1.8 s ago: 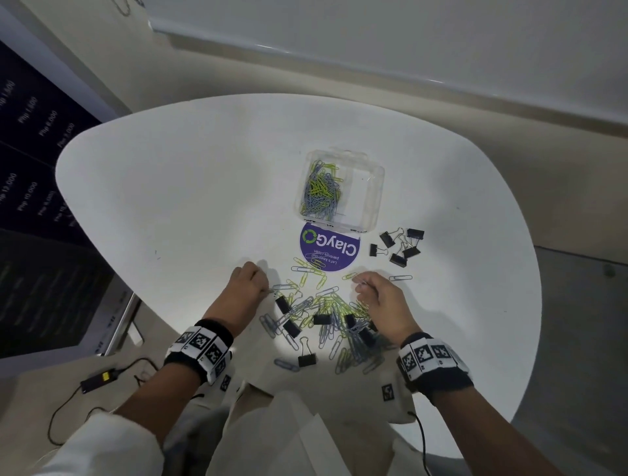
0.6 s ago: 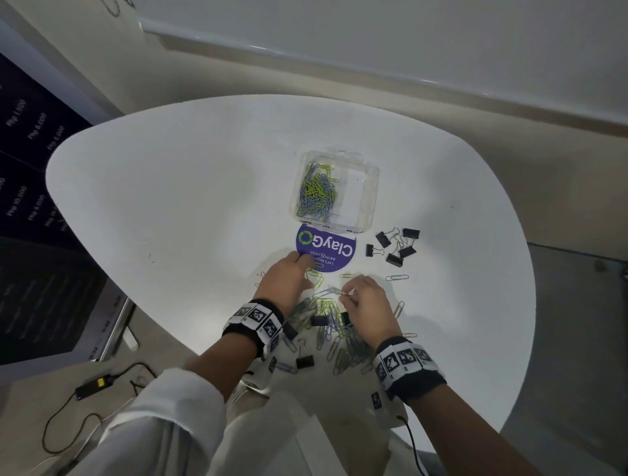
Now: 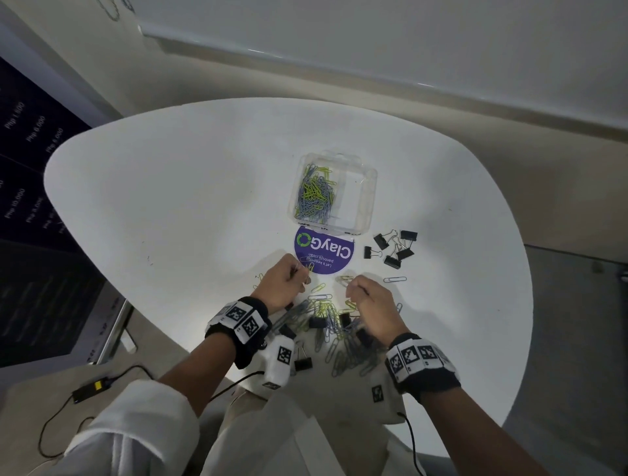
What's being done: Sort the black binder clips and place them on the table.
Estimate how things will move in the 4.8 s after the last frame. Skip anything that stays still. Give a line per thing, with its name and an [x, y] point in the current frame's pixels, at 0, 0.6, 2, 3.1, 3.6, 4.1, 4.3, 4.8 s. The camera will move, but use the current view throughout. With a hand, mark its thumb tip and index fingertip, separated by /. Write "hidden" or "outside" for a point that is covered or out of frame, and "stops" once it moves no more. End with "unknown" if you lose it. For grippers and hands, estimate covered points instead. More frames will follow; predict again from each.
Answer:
bunch of paper clips: [293, 274] [297, 286] [293, 287] [303, 186] hidden hidden hidden hidden
bunch of paper clips: [353, 286] [355, 289] [359, 280] [357, 260] [329, 171] hidden hidden hidden
left hand: [306, 269]/[301, 275] [296, 277]/[306, 285] [302, 291]/[300, 289] [313, 185]/[316, 197] [296, 224]/[311, 211] [296, 249]/[306, 216] [293, 253]/[302, 231] [269, 308]/[272, 284]
right hand: [354, 287]/[349, 297] [345, 286]/[358, 304] [356, 283]/[346, 282] [336, 254]/[338, 260] [318, 162]/[318, 166] [326, 206]/[321, 185] [346, 235]/[340, 221] [368, 299]/[363, 287]

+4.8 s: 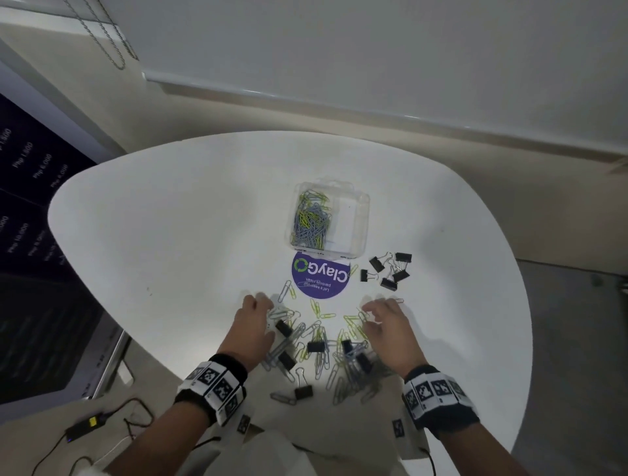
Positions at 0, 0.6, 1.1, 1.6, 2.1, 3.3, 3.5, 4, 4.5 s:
black binder clip: [284, 328] [290, 334] [287, 323] hidden hidden [277, 252] stops
black binder clip: [316, 346] [316, 346] [316, 346] [320, 346] hidden [284, 261] stops
black binder clip: [347, 346] [347, 347] [328, 332] stops
left hand: [268, 335]/[271, 311] [294, 339]/[288, 324] [287, 336]/[293, 323] [322, 357]/[318, 337] [314, 311]/[309, 315] [312, 337]/[311, 307] [312, 341]/[312, 316] [324, 345]/[322, 330] [333, 337]/[331, 332]
right hand: [367, 323]/[361, 310] [344, 361]/[343, 346] [345, 342]/[338, 329] [360, 338]/[352, 345] [356, 329]/[354, 342] [343, 304]/[349, 273] [340, 309]/[338, 280] [346, 351]/[353, 334] [335, 339]/[338, 337]

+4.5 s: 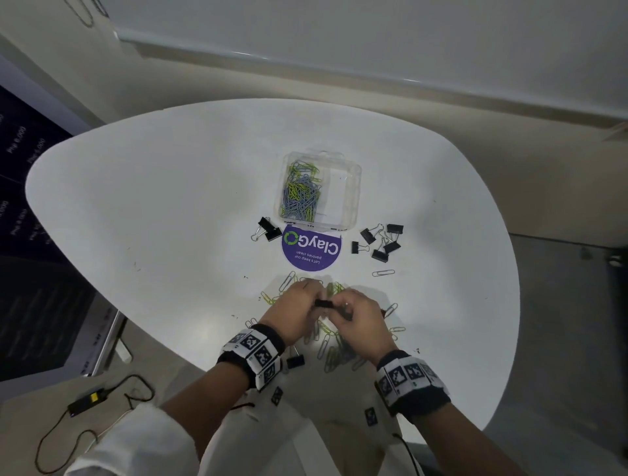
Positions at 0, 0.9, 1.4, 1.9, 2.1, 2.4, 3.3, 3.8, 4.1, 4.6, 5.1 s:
black binder clip: [324, 303] [408, 267] stops
bunch of paper clips: hidden hidden hidden hidden hidden hidden hidden hidden [298, 292] [296, 284] [294, 241]
bunch of paper clips: hidden hidden hidden hidden [351, 303] [359, 297] [353, 296] [345, 293] [350, 296] [340, 289] [344, 290]
left hand: [324, 308]/[321, 303] [300, 313]/[309, 297] [299, 318]/[303, 295] [307, 310]/[312, 296] [302, 308]/[310, 302] [303, 297]/[312, 288] [320, 303]/[309, 300] [318, 300]/[310, 305] [313, 289]/[306, 291] [312, 280]/[305, 284] [310, 287]/[304, 282]
right hand: [326, 310]/[328, 307] [403, 279]/[417, 258] [367, 293]/[361, 282] [343, 309]/[346, 299] [339, 304]/[343, 299] [353, 296]/[348, 291] [350, 291]/[343, 286] [345, 281]/[341, 292] [337, 296]/[347, 296] [325, 295]/[341, 279] [336, 286]/[338, 287]

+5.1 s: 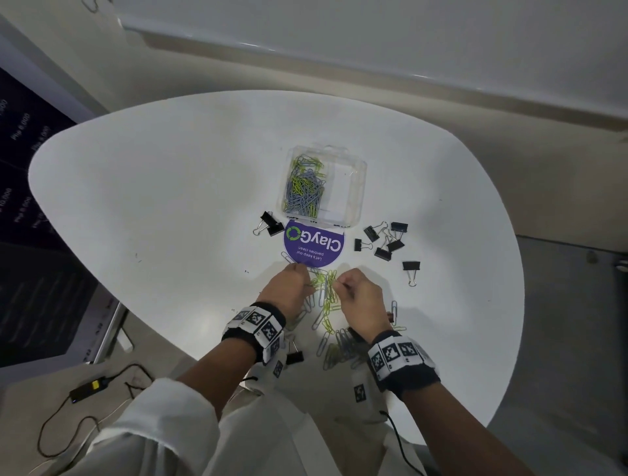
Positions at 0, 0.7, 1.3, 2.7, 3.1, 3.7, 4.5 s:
black binder clip: hidden [279, 308] hidden [282, 311] [257, 267] [255, 243] [255, 243]
black binder clip: [355, 334] [355, 334] [355, 334] [348, 314] [360, 284] [379, 249] [379, 250]
bunch of paper clips: [296, 237] [295, 173] hidden hidden hidden hidden hidden
bunch of paper clips: [345, 288] [345, 245] [308, 179] hidden hidden hidden hidden
left hand: [312, 284]/[305, 278] [305, 178]/[299, 183] [282, 201]/[290, 186] [288, 312]/[282, 306] [252, 261]/[259, 258] [295, 299]/[294, 276] [317, 321]/[325, 293]
right hand: [338, 283]/[340, 284] [339, 230]/[336, 230] [309, 167]/[309, 160] [346, 325]/[349, 315] [362, 280]/[363, 280] [373, 255]/[377, 247] [340, 319]/[346, 288]

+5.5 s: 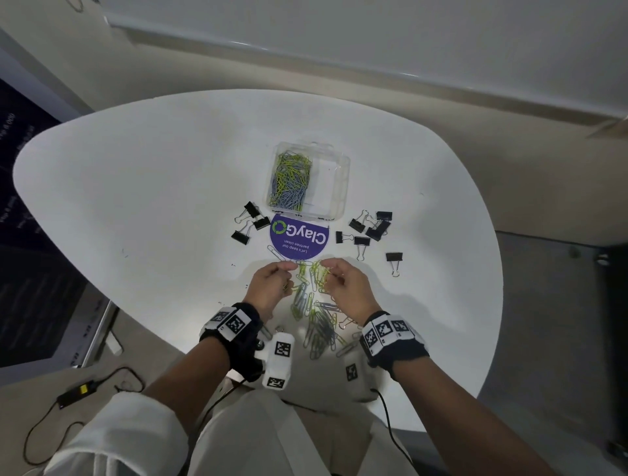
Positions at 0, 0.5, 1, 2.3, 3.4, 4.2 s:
bunch of paper clips: [325, 276] hidden hidden hidden [332, 279] [311, 290]
left hand: [286, 275]/[297, 269] [300, 306]/[297, 292] [298, 298]/[299, 286] [303, 306]/[300, 291] [294, 284]/[300, 284] [296, 274]/[291, 267]
right hand: [330, 278]/[321, 266] [312, 300]/[315, 279] [320, 283]/[321, 286] [334, 281]/[328, 267] [333, 279]/[326, 275] [311, 289]/[314, 287]

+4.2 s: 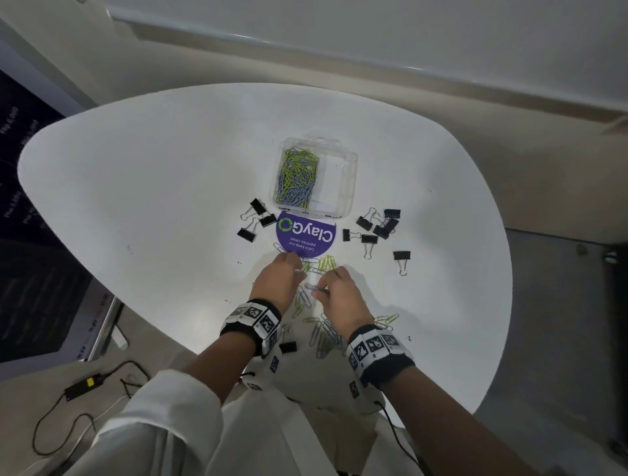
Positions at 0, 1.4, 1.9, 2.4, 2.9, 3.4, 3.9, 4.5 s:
bunch of paper clips: hidden [305, 295] [303, 278] [287, 181] hidden hidden hidden hidden
bunch of paper clips: [317, 289] [335, 281] [334, 287] [339, 281] [305, 169] hidden hidden hidden
left hand: [302, 272]/[297, 265] [300, 300]/[308, 286] [301, 284]/[296, 288] [292, 179]/[291, 189] [273, 179]/[284, 173] [288, 188]/[293, 164] [270, 298]/[275, 272] [292, 337]/[296, 311]
right hand: [318, 288]/[320, 285] [320, 288]/[325, 272] [326, 288]/[331, 290] [332, 272]/[335, 272] [305, 161]/[304, 163] [313, 167]/[310, 152] [334, 298]/[332, 276] [354, 308]/[358, 293]

